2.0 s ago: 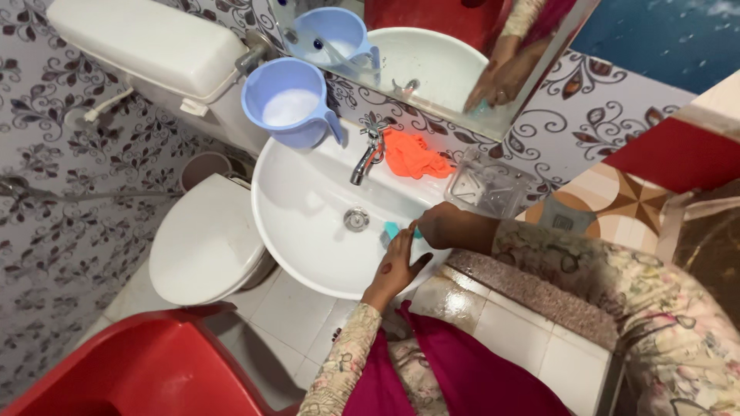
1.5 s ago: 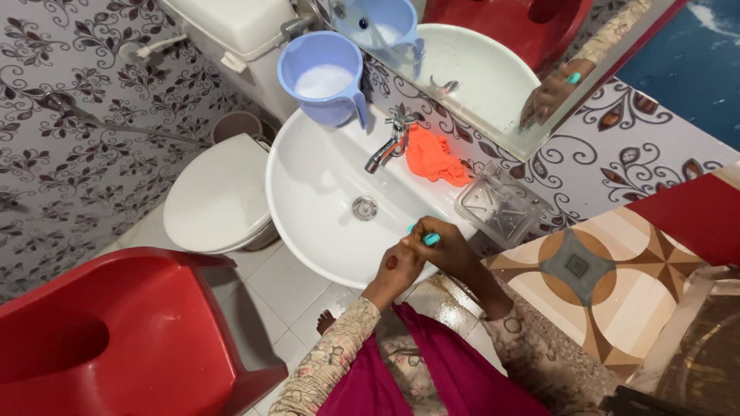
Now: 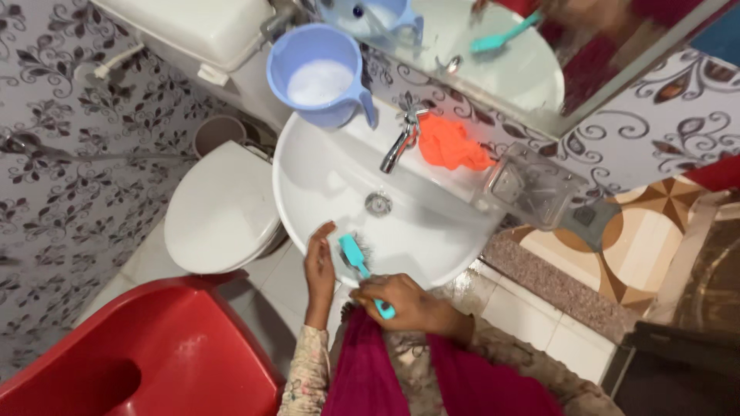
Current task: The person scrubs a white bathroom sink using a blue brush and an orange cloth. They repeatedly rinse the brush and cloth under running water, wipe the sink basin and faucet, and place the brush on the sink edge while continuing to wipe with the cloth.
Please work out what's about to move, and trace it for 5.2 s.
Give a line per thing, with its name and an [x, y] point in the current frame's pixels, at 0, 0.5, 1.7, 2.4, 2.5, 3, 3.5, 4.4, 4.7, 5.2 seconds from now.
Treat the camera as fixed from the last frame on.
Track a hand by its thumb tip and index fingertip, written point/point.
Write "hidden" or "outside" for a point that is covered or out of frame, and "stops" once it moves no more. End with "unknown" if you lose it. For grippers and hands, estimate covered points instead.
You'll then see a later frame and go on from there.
turquoise scrub brush: [365, 274] [400, 253] [387, 253] [455, 275] [450, 303] [493, 314] [485, 303] [342, 291] [286, 251] [313, 291]
left hand: [327, 244]/[334, 230] [340, 241]/[335, 231] [344, 245]/[337, 235] [369, 259]/[362, 249] [395, 265]/[390, 254] [471, 304]/[467, 264] [472, 297]/[466, 272] [343, 286]/[339, 275] [293, 238]/[297, 228] [317, 273]/[320, 267]
right hand: [373, 305]/[366, 299] [394, 283]/[385, 276] [390, 274]/[394, 270] [456, 316]/[454, 304] [465, 350]/[451, 329] [526, 356]/[513, 338] [500, 339]/[491, 321] [341, 307]/[334, 294] [268, 279]/[262, 269] [296, 331]/[292, 316]

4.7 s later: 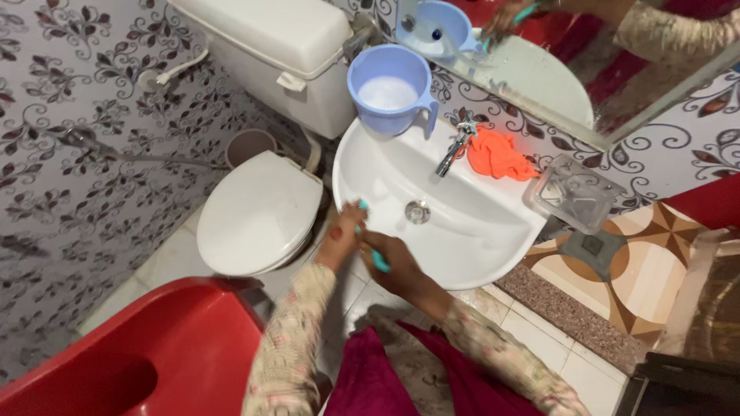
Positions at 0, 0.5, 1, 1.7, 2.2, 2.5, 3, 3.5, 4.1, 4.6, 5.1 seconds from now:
turquoise scrub brush: [368, 235] [392, 275] [512, 311] [555, 307] [545, 296] [534, 290] [477, 128] [396, 90] [559, 161] [518, 211] [525, 216]
orange cloth: [497, 155] [497, 155] [497, 155] [503, 167] [444, 242] [397, 222] [387, 215] stops
left hand: [363, 227]/[369, 218] [387, 262]/[390, 256] [494, 300]/[487, 273] [512, 179]/[509, 157] [442, 251]/[448, 237] [412, 240]/[407, 218] [399, 241]/[395, 225] [398, 239]/[392, 226] [403, 243]/[399, 233] [467, 251]/[468, 234] [471, 281]/[467, 268]
right hand: [364, 254]/[357, 245] [387, 306]/[382, 292] [537, 342]/[523, 321] [580, 331]/[567, 314] [565, 310]/[553, 312] [563, 328]/[553, 313] [503, 160]/[496, 132] [390, 97]/[398, 93] [565, 192]/[564, 164] [511, 235]/[515, 215] [504, 235]/[513, 228]

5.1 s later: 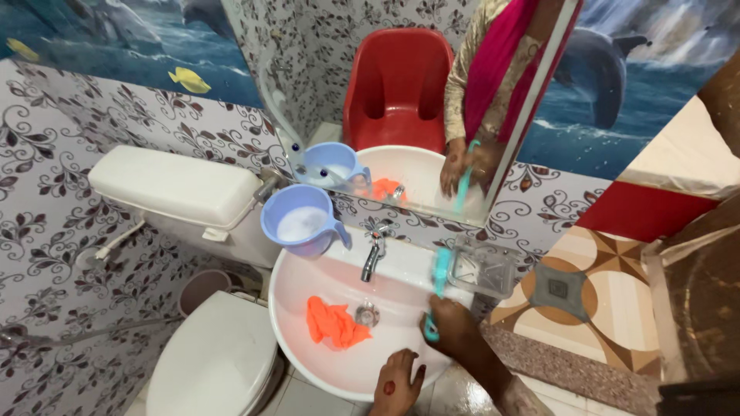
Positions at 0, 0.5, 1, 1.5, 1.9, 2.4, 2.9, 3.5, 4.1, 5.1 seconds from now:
turquoise scrub brush: [437, 295] [436, 311] [442, 314] [434, 319] [472, 307] [483, 313] [486, 349] [496, 361] [509, 364] [433, 362]
left hand: [421, 370]/[415, 357] [419, 371]/[413, 357] [421, 371]/[414, 359] [425, 372]/[417, 359] [423, 370]/[416, 362] [425, 368]/[418, 359] [427, 367]/[423, 346] [497, 343]/[493, 335] [498, 355]/[499, 343] [414, 361]/[418, 348]
right hand: [426, 318]/[432, 309] [422, 342]/[427, 324] [434, 350]/[438, 322] [429, 352]/[431, 325] [457, 339]/[461, 318] [471, 347]/[475, 331] [479, 385]/[483, 360] [501, 401]/[495, 368] [533, 404]/[514, 372] outside/[429, 378]

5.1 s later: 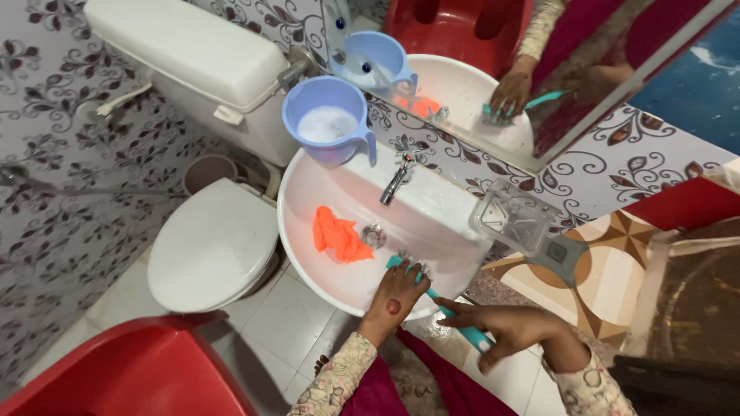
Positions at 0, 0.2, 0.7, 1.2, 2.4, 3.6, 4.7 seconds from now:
turquoise scrub brush: [437, 299] [422, 290] [429, 249] [444, 249] [457, 218] [437, 245] [338, 125]
left hand: [414, 292]/[421, 281] [406, 284]/[411, 276] [376, 264]/[372, 250] [374, 263]/[371, 251] [378, 271]/[372, 253] [375, 276]/[373, 258] [356, 265]/[355, 258]
right hand: [474, 367]/[434, 315] [452, 325]/[442, 293] [441, 271]/[431, 251] [460, 281]/[449, 254] [461, 235]/[462, 219] [442, 278]/[445, 247] [351, 114]/[351, 117]

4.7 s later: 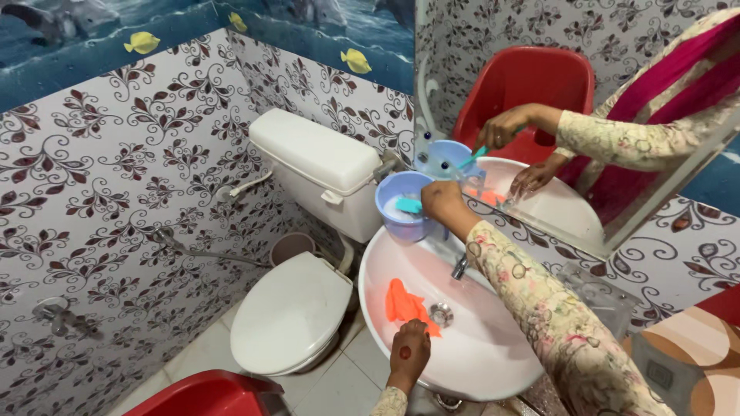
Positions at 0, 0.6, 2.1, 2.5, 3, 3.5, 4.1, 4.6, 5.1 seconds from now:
turquoise scrub brush: [419, 207] [497, 274] [502, 318] [507, 283] [499, 277] [502, 295] [509, 301] [501, 270] [500, 288]
left hand: [426, 336]/[425, 329] [434, 341]/[430, 330] [435, 348]/[427, 341] [434, 343]/[426, 335] [434, 340]/[427, 332] [460, 299]/[457, 280] [463, 267]/[462, 264] [460, 273]/[458, 270] [459, 272]/[457, 270]
right hand: [430, 199]/[430, 201] [519, 302]/[512, 281] [526, 344]/[514, 320] [509, 313]/[518, 288] [500, 312]/[511, 287] [502, 324]/[510, 305] [511, 316]/[511, 297] [516, 294]/[510, 275] [511, 322]/[507, 295]

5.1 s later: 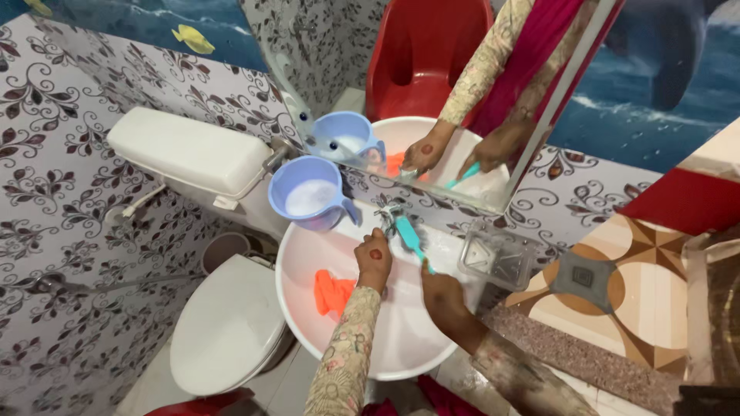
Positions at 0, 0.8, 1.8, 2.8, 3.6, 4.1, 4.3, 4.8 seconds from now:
turquoise scrub brush: [420, 254] [447, 325] [332, 291] [347, 299] [338, 283] [354, 273] [352, 287] [342, 299]
orange cloth: [334, 292] [403, 345] [345, 346] [343, 343] [347, 346] [348, 345] [346, 343] [362, 353]
left hand: [380, 246]/[378, 244] [409, 350]/[408, 335] [351, 342]/[345, 341] [348, 338]/[341, 337] [354, 334]/[350, 330] [355, 335]/[348, 337] [354, 333]/[347, 329] [368, 346]/[362, 344]
right hand: [435, 284]/[428, 259] [470, 348]/[461, 328] [331, 299]/[335, 292] [358, 309]/[358, 303] [344, 293]/[351, 286] [355, 284]/[357, 271] [356, 295]/[363, 292] [341, 311]/[353, 312]

